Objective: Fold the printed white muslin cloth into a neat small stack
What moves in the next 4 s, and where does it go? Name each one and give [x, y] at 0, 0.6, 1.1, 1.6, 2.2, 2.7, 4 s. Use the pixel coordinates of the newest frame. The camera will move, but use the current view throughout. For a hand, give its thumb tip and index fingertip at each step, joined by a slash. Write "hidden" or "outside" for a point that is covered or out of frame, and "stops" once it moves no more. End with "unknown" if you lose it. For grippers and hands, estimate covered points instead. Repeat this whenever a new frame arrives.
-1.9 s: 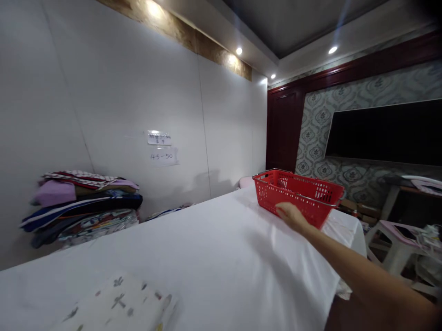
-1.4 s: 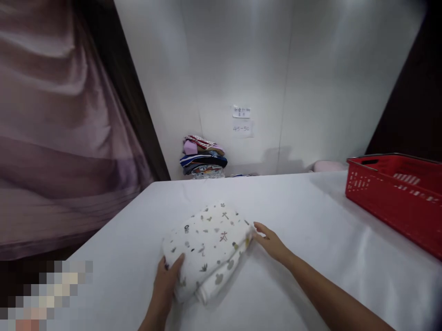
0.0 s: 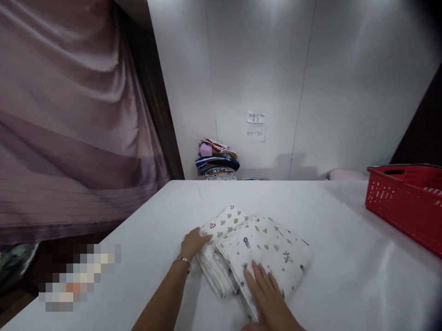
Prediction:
white muslin cloth with small mixed prints: [266, 257] [265, 254] [270, 250] [275, 269] [262, 269] [263, 270] [280, 267]
folded cream cloth with green motifs: [220, 234] [203, 222] [178, 218] stops
left hand: [210, 235]/[201, 229] [186, 204]/[175, 202] [215, 231]/[218, 238] [247, 245]/[259, 247] [236, 245]/[230, 240] [263, 253]/[261, 250] [266, 256]/[268, 246]
right hand: outside/[243, 272] [279, 266]/[277, 244] [285, 260]/[283, 240] [263, 258]/[263, 237] [270, 247]/[265, 242] [259, 261]/[256, 242] [340, 250]/[330, 247]

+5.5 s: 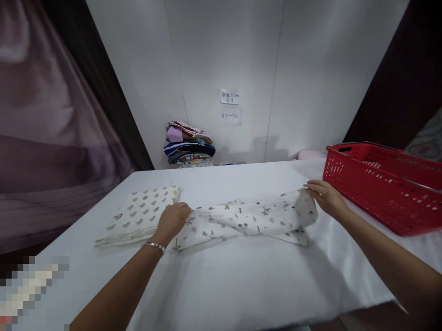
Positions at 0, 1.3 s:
white muslin cloth with small mixed prints: [245, 221] [254, 238]
left hand: [191, 210]/[191, 214] [269, 250]/[269, 249]
right hand: [307, 191]/[302, 189] [335, 199]/[331, 195]

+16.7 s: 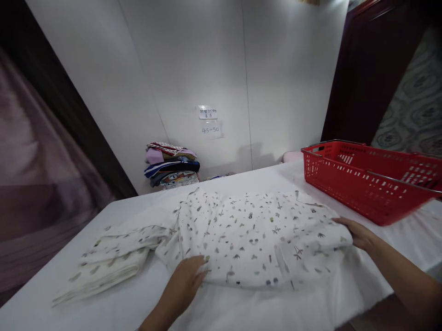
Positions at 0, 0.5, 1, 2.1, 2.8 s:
white muslin cloth with small mixed prints: [245, 237] [219, 248] [210, 247] [207, 248] [214, 247]
left hand: [205, 275]/[207, 265] [208, 250]/[227, 246] [205, 263]/[204, 252] [208, 268]/[208, 250] [219, 274]/[217, 251]
right hand: [330, 217]/[331, 220] outside [241, 275]/[241, 268] [211, 265]/[215, 272] [220, 263]/[224, 279]

